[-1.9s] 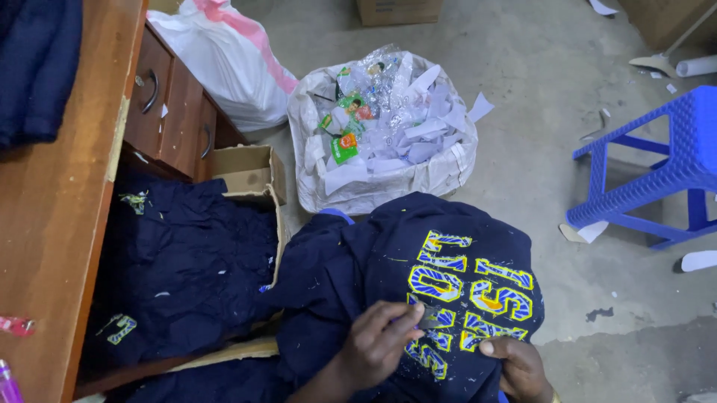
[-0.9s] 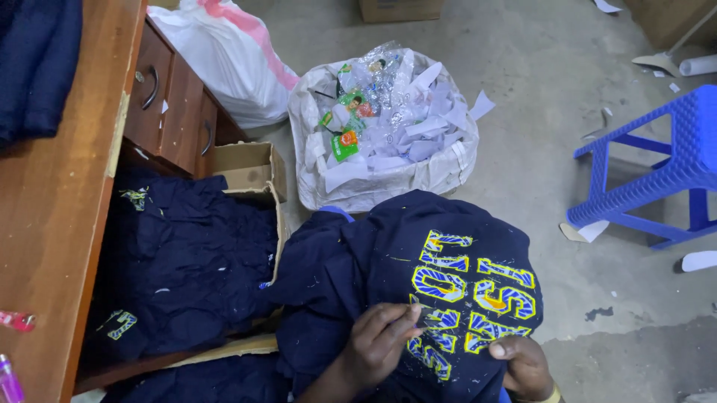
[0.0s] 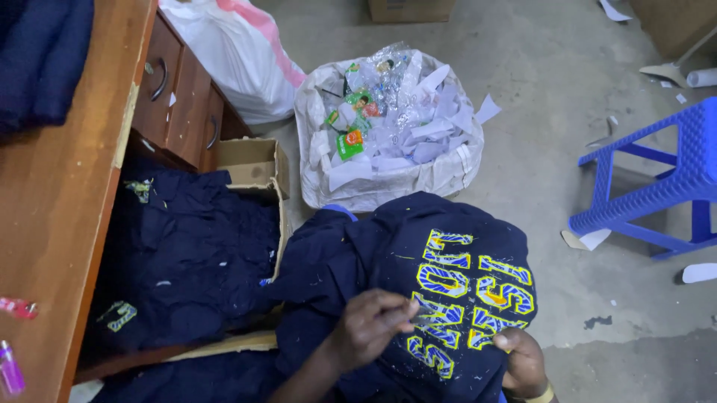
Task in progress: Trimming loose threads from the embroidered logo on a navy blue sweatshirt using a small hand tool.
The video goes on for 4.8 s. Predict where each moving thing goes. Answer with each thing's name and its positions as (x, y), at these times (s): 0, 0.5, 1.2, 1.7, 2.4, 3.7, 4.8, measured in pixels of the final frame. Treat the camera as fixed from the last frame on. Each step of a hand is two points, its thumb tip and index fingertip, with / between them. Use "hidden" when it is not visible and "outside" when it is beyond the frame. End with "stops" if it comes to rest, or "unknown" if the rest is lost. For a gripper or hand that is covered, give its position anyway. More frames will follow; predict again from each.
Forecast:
small purple-handled thread snips: (419, 313) (413, 328) (418, 321) (443, 316) (432, 309) (443, 317) (438, 317)
left hand: (414, 323)/(417, 305) (411, 332)/(412, 313) (412, 322)/(418, 308) (440, 323)/(442, 303) (426, 311)/(429, 294) (438, 319)/(440, 306) (432, 315)/(434, 303)
right hand: (496, 336)/(476, 291) (497, 332)/(479, 290) (490, 339)/(472, 298) (485, 326)/(463, 302) (491, 347)/(475, 300) (484, 341)/(477, 301) (480, 349)/(478, 311)

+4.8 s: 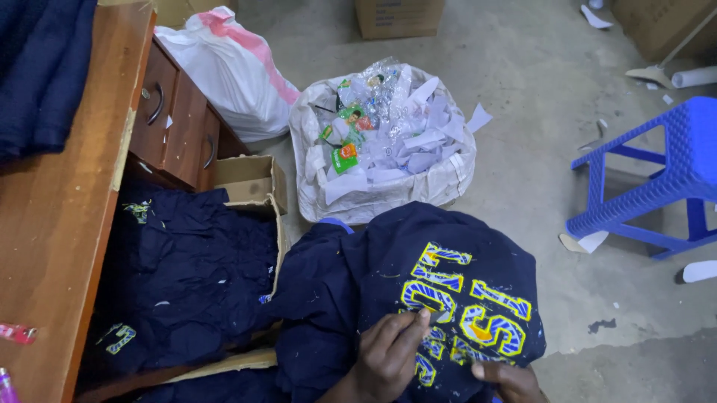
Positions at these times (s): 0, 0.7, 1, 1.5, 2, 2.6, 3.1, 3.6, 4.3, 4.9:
small purple-handled thread snips: (429, 325) (420, 305) (428, 314) (411, 309) (411, 310) (412, 314) (412, 314) (417, 318) (413, 314) (409, 318)
left hand: (424, 324)/(425, 311) (418, 314)/(417, 292) (425, 321)/(424, 302) (409, 314)/(407, 295) (407, 316)/(405, 298) (409, 320)/(408, 299) (406, 318)/(407, 301) (413, 322)/(413, 303) (408, 319)/(406, 303) (407, 318)/(409, 306)
right hand: (473, 357)/(472, 319) (467, 320)/(452, 305) (469, 322)/(452, 304) (468, 351)/(458, 339) (465, 341)/(464, 316) (465, 355)/(462, 334) (466, 354)/(460, 336) (461, 347)/(468, 311) (469, 379)/(456, 354) (468, 385)/(454, 359)

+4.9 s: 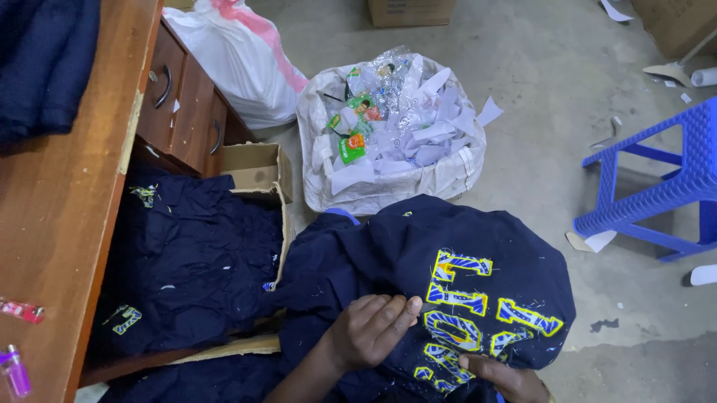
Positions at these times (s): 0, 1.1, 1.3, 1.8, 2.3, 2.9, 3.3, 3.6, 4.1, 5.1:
small purple-handled thread snips: (417, 312) (422, 318) (416, 318) (418, 313) (426, 310) (453, 331) (447, 328) (449, 322) (425, 317) (427, 325)
left hand: (415, 312)/(418, 300) (421, 319)/(419, 304) (412, 316)/(419, 310) (415, 316)/(414, 306) (424, 314)/(424, 302) (459, 342)/(449, 319) (451, 334)/(440, 313) (449, 329)/(442, 313) (422, 321)/(420, 302) (429, 328)/(424, 315)
right hand: (471, 379)/(458, 354) (465, 356)/(461, 332) (465, 352)/(464, 325) (459, 350)/(462, 316) (465, 372)/(452, 343) (478, 338)/(476, 315) (470, 320)/(471, 295) (462, 331)/(467, 311) (468, 338)/(473, 304) (486, 353)/(445, 308)

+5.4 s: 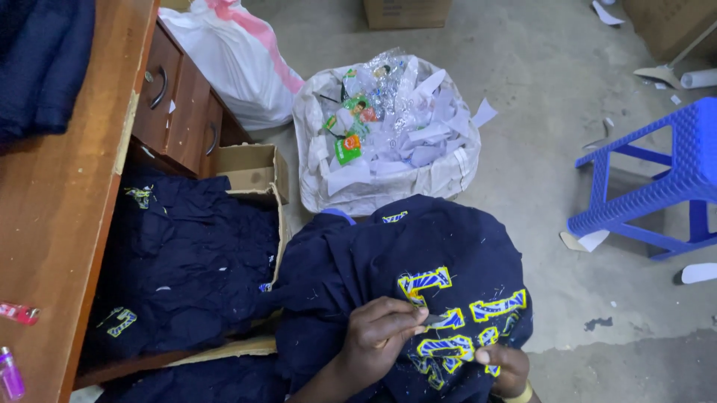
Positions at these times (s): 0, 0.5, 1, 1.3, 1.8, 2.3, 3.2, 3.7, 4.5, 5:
small purple-handled thread snips: (428, 321) (427, 316) (434, 319) (434, 315) (437, 316) (433, 317) (411, 325) (410, 324) (409, 324) (412, 331)
left hand: (423, 322)/(424, 311) (424, 318)/(426, 309) (430, 320)/(432, 305) (428, 315)/(434, 303) (422, 310)/(437, 306) (426, 317)/(433, 305) (413, 329)/(409, 315) (409, 329)/(405, 316) (408, 328)/(404, 312) (411, 333)/(408, 319)
right hand: (479, 348)/(453, 313) (468, 348)/(454, 322) (466, 344)/(469, 313) (466, 343)/(472, 311) (456, 346)/(478, 314) (460, 342)/(471, 308) (506, 324)/(473, 291) (509, 325)/(472, 296) (506, 332)/(469, 293) (507, 333)/(473, 291)

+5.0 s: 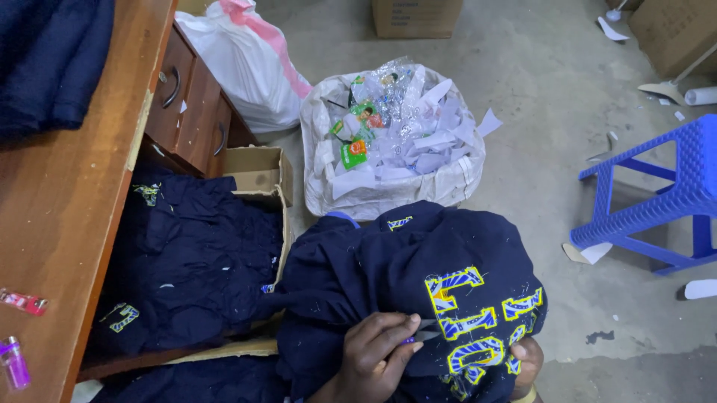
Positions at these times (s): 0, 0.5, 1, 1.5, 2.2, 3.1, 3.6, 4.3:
small purple-handled thread snips: (420, 332) (421, 333) (426, 326) (421, 329) (422, 324) (423, 327) (436, 333) (428, 327)
left hand: (419, 335)/(416, 321) (421, 335)/(418, 319) (424, 332)/(421, 320) (420, 330)/(416, 320) (418, 327)/(417, 317) (430, 336)/(426, 313) (432, 339)/(433, 321) (430, 335)/(426, 317)
right hand: (514, 338)/(480, 296) (513, 342)/(478, 296) (507, 342)/(473, 301) (510, 343)/(473, 297) (509, 347)/(477, 297) (500, 351)/(465, 303) (503, 346)/(473, 300) (499, 349)/(470, 300)

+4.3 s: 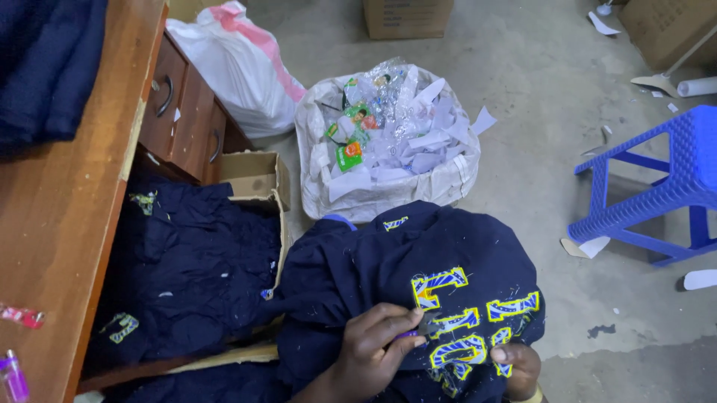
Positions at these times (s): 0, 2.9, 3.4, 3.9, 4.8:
left hand: (425, 335)/(420, 317) (416, 341)/(412, 326) (414, 341)/(406, 323) (416, 335)/(408, 316) (409, 333)/(406, 314)

